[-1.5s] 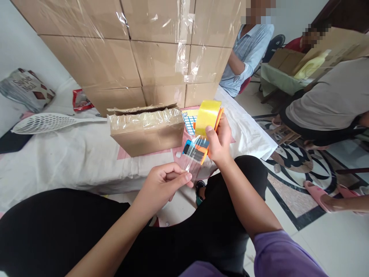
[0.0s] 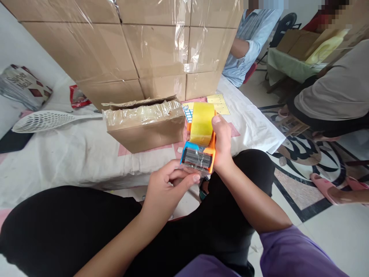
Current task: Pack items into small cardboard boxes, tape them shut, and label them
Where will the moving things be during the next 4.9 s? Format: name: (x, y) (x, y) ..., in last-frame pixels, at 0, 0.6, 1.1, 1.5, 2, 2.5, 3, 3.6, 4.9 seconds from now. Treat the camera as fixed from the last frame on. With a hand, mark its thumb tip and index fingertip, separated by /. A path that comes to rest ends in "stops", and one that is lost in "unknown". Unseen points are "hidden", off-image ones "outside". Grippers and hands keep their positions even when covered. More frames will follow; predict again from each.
orange and blue tape dispenser with yellow roll: (201, 138) (191, 146) (187, 148) (192, 143) (192, 145) (194, 144) (196, 142) (206, 127) (193, 150)
strip of clear tape: (195, 171) (192, 170) (190, 169) (188, 168) (187, 170) (188, 174) (187, 176) (186, 166) (187, 169)
left hand: (199, 175)/(198, 173) (192, 171)/(193, 172) (190, 167)/(192, 169) (188, 169)/(191, 178) (188, 170)/(186, 184) (185, 172)/(186, 189) (186, 172)/(187, 186) (182, 172)/(180, 185) (186, 164)/(187, 168)
right hand: (214, 114)/(203, 120) (203, 116)/(190, 132) (198, 120)/(187, 137) (209, 116)/(195, 125) (209, 119)/(194, 126) (209, 120)/(198, 125) (210, 121)/(197, 126) (221, 116)/(211, 113) (193, 127)/(184, 142)

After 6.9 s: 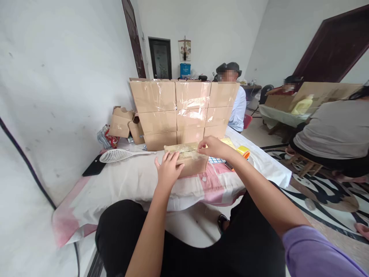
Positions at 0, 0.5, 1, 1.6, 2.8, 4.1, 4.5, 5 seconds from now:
small blue-edged label sticker: hidden hidden hidden hidden (209, 143) (208, 167) stops
left hand: (182, 163)/(179, 151) (180, 164)/(181, 154) (190, 165)/(191, 155) (190, 165)/(191, 156) (191, 166)/(191, 156) (207, 171)/(207, 176) stops
right hand: (198, 151)/(200, 152) (189, 149)/(190, 150) (187, 149)/(189, 149) (219, 143)/(222, 144) (211, 142)/(210, 144) (214, 169)/(212, 172) (217, 172)/(213, 173) (214, 179)/(215, 175)

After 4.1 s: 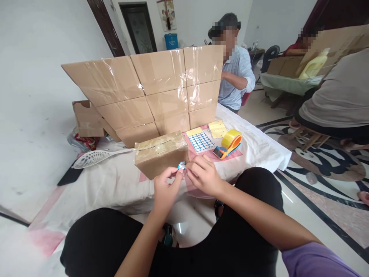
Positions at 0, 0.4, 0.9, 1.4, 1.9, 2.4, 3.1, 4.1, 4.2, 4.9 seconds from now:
small blue-edged label sticker: (182, 165) (181, 168) (180, 170) (183, 176) (181, 178) (182, 177) (179, 170) (226, 134) (225, 132) (195, 148)
left hand: (181, 170)/(182, 175) (178, 172)/(181, 179) (177, 174)/(179, 180) (180, 174)/(183, 185) (178, 177)/(181, 185) (177, 175)/(180, 186) (174, 170)/(177, 181) (209, 141)/(205, 142) (207, 142)/(204, 142) (147, 152)/(146, 144)
right hand: (188, 168)/(187, 171) (191, 172)/(185, 174) (185, 181)/(185, 177) (189, 179)/(184, 180) (188, 178)/(181, 178) (190, 177)/(182, 178) (198, 167)/(195, 167) (225, 132)/(229, 129) (224, 133)/(227, 129) (193, 149)/(194, 143)

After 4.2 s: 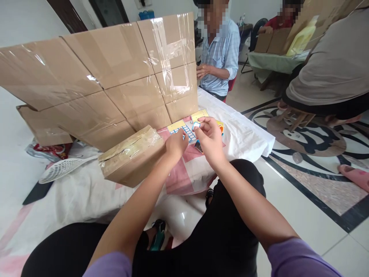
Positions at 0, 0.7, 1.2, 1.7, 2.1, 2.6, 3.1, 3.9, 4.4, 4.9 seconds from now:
small cardboard box with tape-covered top: (132, 156) (138, 159) (129, 166) (129, 166) (126, 168) (136, 170) (248, 93) (205, 93) stops
small blue-edged label sticker: (196, 125) (183, 143) (171, 155) (164, 159) hidden hidden hidden hidden hidden hidden
left hand: (185, 136)/(184, 137) (113, 158)/(114, 149) (105, 161)/(109, 152) (105, 160)/(109, 153) (106, 160)/(109, 154) (106, 159)/(115, 157) (174, 188)/(179, 173) (169, 178)/(169, 179) (161, 182)/(167, 185) (149, 189)/(156, 191)
right hand: (194, 127)/(198, 122) (165, 149)/(166, 141) (161, 159)/(166, 153) (167, 157)/(171, 151) (156, 186)/(154, 144) (153, 168)/(154, 147) (255, 109)/(277, 94) (200, 82)/(203, 78) (198, 90)/(197, 91) (174, 126)/(177, 123)

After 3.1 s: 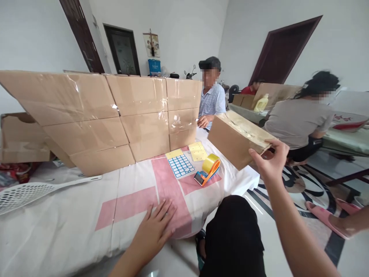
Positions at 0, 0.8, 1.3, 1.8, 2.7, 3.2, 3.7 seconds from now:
small cardboard box with tape-covered top: (240, 138) (202, 129) stops
left hand: (172, 227)/(178, 207) (166, 213)/(165, 215) (160, 218)/(165, 223) (155, 228)/(160, 231) (140, 206)/(142, 208) (116, 209)/(123, 211) (16, 238)/(38, 232)
right hand: (248, 152)/(261, 144) (200, 121)/(201, 118) (197, 126)/(196, 127) (172, 154)/(175, 151) (161, 186)/(161, 190) (170, 159)/(173, 160) (118, 196)/(126, 201)

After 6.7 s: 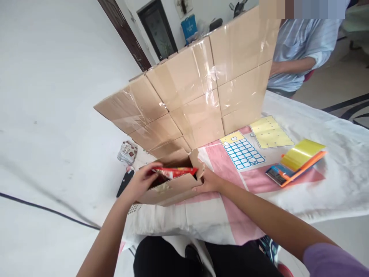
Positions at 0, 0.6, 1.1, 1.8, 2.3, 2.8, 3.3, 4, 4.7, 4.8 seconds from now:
orange and blue tape dispenser with yellow roll: (296, 162) (296, 162) (296, 162) (296, 162) (296, 162) (269, 183) (243, 189) (261, 198) (296, 192) (300, 192)
small cardboard box with notched flaps: (170, 185) (173, 178) (181, 177) (184, 176) (185, 176) (180, 181) stops
red snack packet: (137, 164) (174, 177) hidden hidden hidden hidden hidden hidden hidden hidden
short piece of clear tape: hidden hidden hidden hidden hidden hidden (240, 216) (247, 225) (198, 221) (199, 224)
right hand: (192, 193)/(189, 158) (198, 187)/(192, 161) (199, 177)/(196, 151) (200, 174)/(195, 162) unknown

